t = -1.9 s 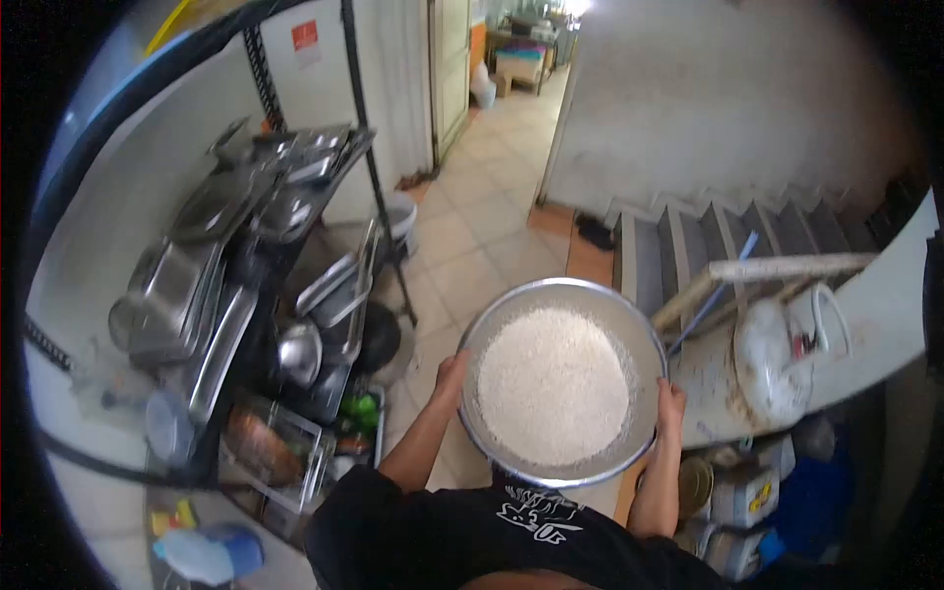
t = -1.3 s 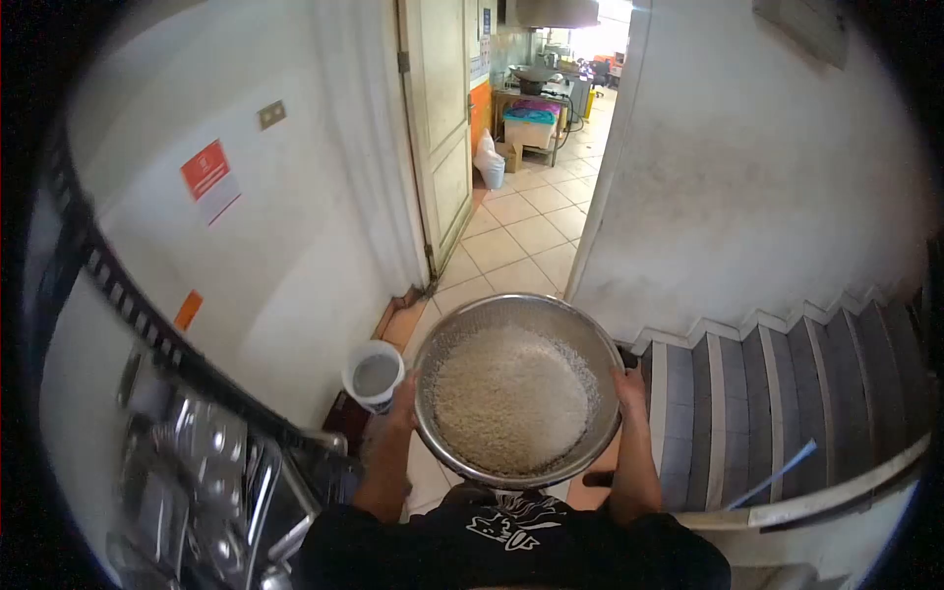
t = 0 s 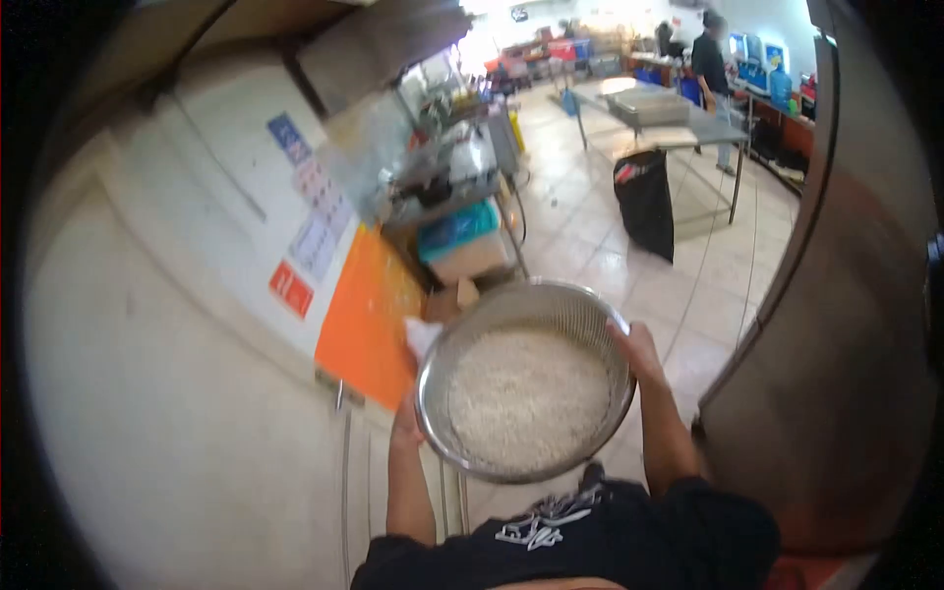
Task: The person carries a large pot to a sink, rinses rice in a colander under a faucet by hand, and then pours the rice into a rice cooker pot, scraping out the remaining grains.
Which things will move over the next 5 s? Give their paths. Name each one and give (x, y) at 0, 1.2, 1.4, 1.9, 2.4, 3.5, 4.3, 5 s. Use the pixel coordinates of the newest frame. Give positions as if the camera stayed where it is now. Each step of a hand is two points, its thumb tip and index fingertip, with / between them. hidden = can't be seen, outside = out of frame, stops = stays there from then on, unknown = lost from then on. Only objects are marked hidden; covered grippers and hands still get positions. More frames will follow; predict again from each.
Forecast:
large perforated steel colander: (525, 381) (483, 369) (496, 301) (527, 224) (521, 190) (499, 161) (463, 145) (423, 143)
heap of white rice: (527, 395) (496, 384) (504, 320) (532, 240) (525, 204) (502, 168) (464, 149) (425, 141)
left hand: (419, 382)/(441, 376) (413, 361)/(430, 365) (436, 302)/(449, 307) (482, 234)/(490, 239) (487, 196)/(493, 200) (475, 166)/(479, 168) (444, 149)/(446, 150) (409, 149)/(408, 150)
right hand: (611, 321)/(621, 335) (561, 323)/(577, 327) (561, 268)/(573, 274) (564, 196)/(572, 199) (552, 172)/(558, 174) (517, 146)/(519, 148) (475, 130)/(474, 132) (424, 126)/(424, 126)

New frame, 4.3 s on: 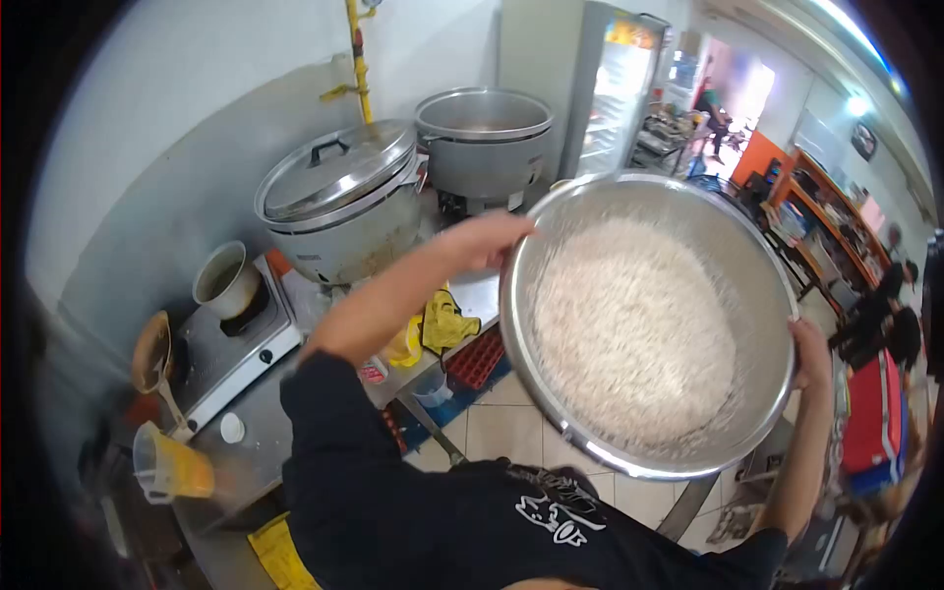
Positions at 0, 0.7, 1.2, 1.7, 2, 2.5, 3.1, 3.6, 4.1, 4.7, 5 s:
large perforated steel colander: (649, 324) (575, 58) (498, 43) (498, 37) (503, 26) (525, 20) (515, 30) (508, 27) (510, 29) stops
heap of white rice: (634, 333) (574, 61) (502, 65) (512, 78) (524, 87) (530, 94) stops
left hand: (536, 228)/(538, 241) (486, 47)/(481, 49) (440, 89)/(427, 81) (441, 84)/(430, 74) (441, 92)/(430, 83) (447, 87)/(433, 82) (465, 50)/(459, 63) (472, 22)/(471, 36) (481, 23)/(472, 36) stops
right hand: (789, 317)/(780, 313) (636, 6)/(641, 8) (541, 5)/outside (542, 6)/outside outside outside outside outside outside (485, 78)/(482, 81) (475, 25)/(463, 18)

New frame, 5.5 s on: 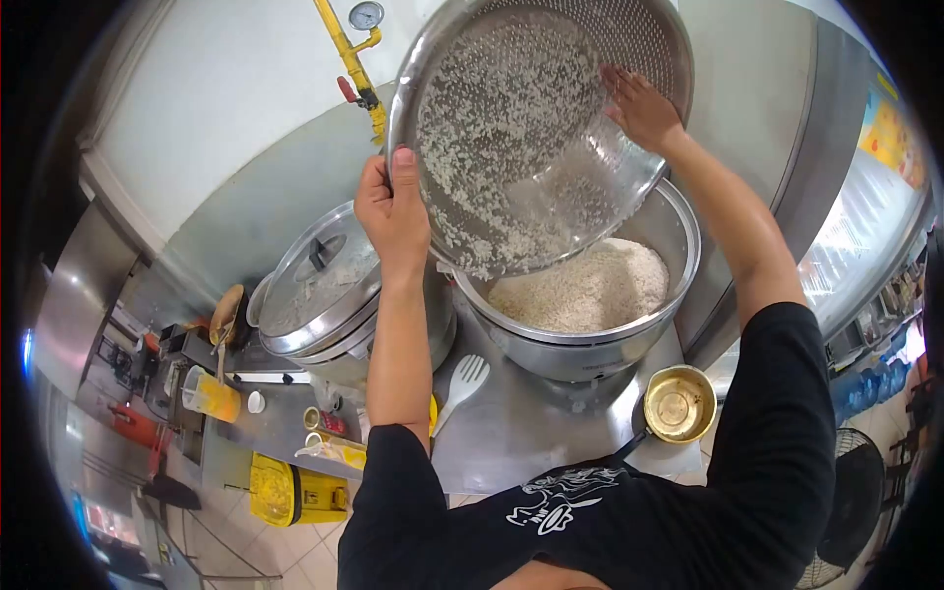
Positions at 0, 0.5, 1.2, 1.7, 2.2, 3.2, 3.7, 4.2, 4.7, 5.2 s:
large perforated steel colander: (538, 125) (532, 73) (549, 83) (527, 88) (507, 92) (533, 95) (526, 102) (537, 97) (543, 100) (560, 104)
left hand: (402, 146)/(407, 176) (405, 109)/(410, 140) (433, 92)/(441, 119) (413, 104)/(420, 131) (410, 125)/(401, 148) (469, 116)/(460, 135) (454, 120)/(445, 136) (426, 147)/(428, 166) (410, 148)/(413, 169) (435, 137)/(434, 158)
right hand: (607, 107)/(601, 74) (544, 144)/(534, 147) (522, 218)/(524, 215) (565, 214)/(563, 211) (637, 100)/(657, 84) (576, 269)/(565, 250) (584, 270)/(572, 250) (472, 138)/(438, 116) (533, 225)/(545, 199) (566, 250)/(561, 203)

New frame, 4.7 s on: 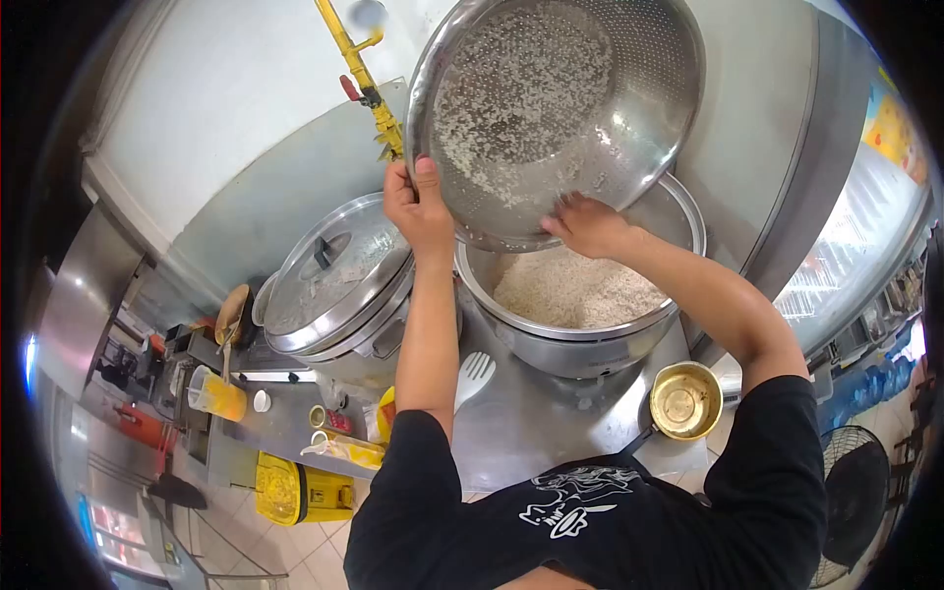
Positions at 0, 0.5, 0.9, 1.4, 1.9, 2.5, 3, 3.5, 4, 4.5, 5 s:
large perforated steel colander: (555, 109) (571, 113) (589, 115) (586, 108) (563, 115) (564, 112) (585, 115) (583, 127) (566, 129) (549, 121) (539, 135)
left hand: (425, 155)/(427, 176) (449, 145)/(448, 165) (470, 147)/(466, 165) (455, 139)/(453, 158) (439, 139)/(442, 159) (422, 135)/(428, 155) (454, 137)/(456, 156) (467, 146)/(462, 164) (450, 154)/(448, 175) (426, 151)/(427, 173) (415, 168)/(414, 191)
right hand: (542, 229)/(553, 203) (574, 254)/(570, 207) (484, 161)/(480, 112) (491, 165)/(490, 127) (562, 33)/(534, 31) (501, 147)/(515, 136) (497, 78)/(483, 61) (500, 56)/(528, 31) (513, 96)/(500, 62) (577, 152)/(590, 129) (607, 130)/(605, 94)

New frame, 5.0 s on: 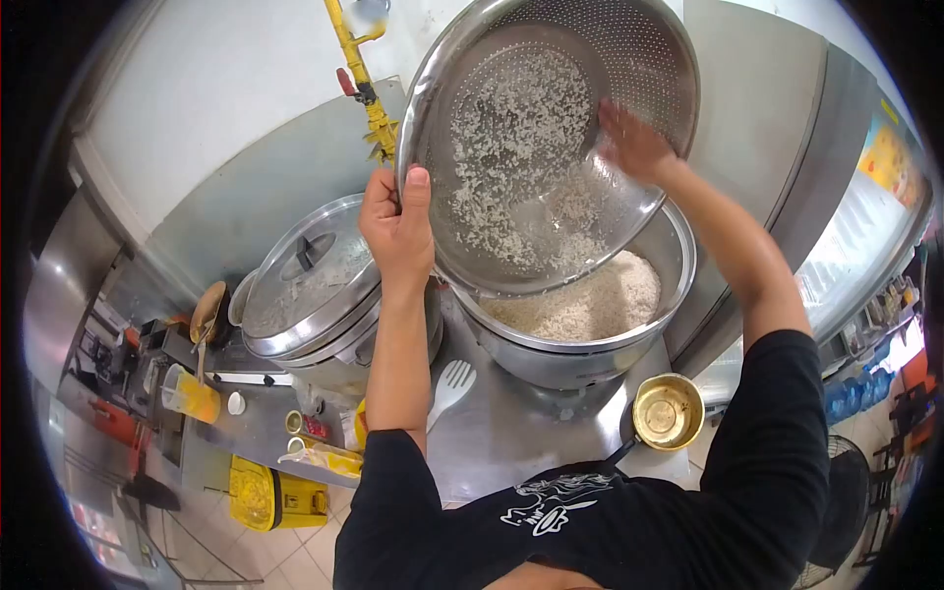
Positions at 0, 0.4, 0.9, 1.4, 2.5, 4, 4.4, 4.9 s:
large perforated steel colander: (547, 140) (577, 137) (570, 142) (585, 144) (567, 144) (556, 131) (565, 90) (587, 84)
left hand: (418, 165)/(415, 188) (450, 162)/(445, 185) (451, 160)/(447, 184) (464, 162)/(457, 181) (457, 179)/(449, 195) (443, 183)/(437, 198) (431, 164)/(418, 183) (467, 92)/(457, 111)
right hand: (603, 140)/(604, 104) (580, 58)/(598, 49) (507, 178)/(496, 141) (529, 189)/(519, 147) (549, 100)/(568, 62) (558, 159)/(585, 136) (576, 153)/(573, 134) (517, 145)/(519, 147)

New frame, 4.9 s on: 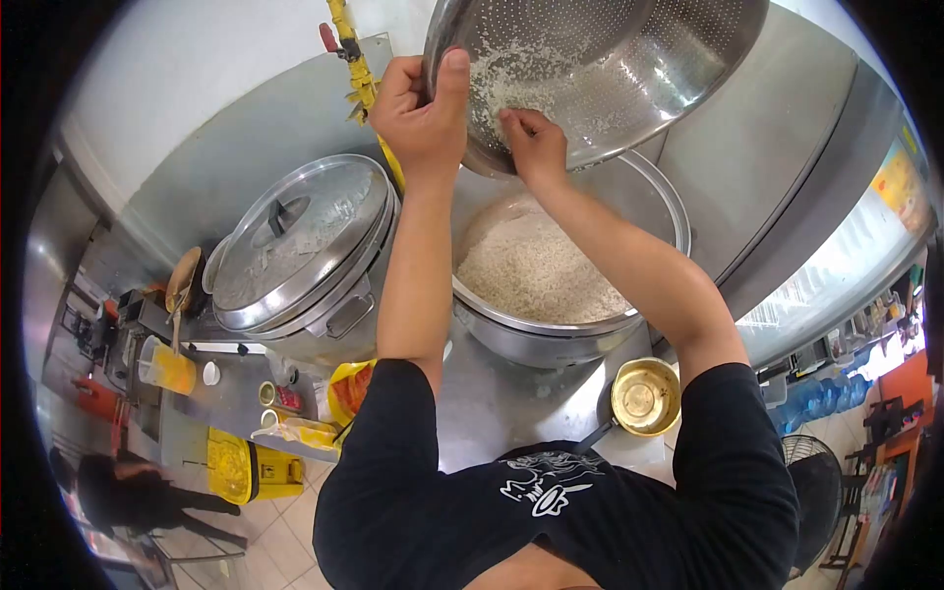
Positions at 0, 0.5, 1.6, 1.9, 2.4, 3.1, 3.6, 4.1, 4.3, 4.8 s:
large perforated steel colander: (593, 52) (564, 78) (556, 80) (570, 62) (552, 66) (567, 99) (567, 103) (565, 102) (560, 100) (581, 110)
left hand: (458, 49)/(445, 69) (455, 80)/(444, 100) (432, 142)/(414, 158) (448, 98)/(425, 117) (451, 83)/(436, 98) (459, 130)/(445, 143) (456, 136)/(440, 149) (450, 127)/(434, 138) stops
right hand: (508, 110)/(510, 113) (553, 236)/(547, 228) (604, 112)/(606, 88) (530, 130)/(521, 118) (535, 183)/(517, 190) (504, 146)/(493, 140) (545, 275)/(529, 243) (570, 280)/(558, 262) (560, 270)/(556, 268) (541, 277)/(505, 251)

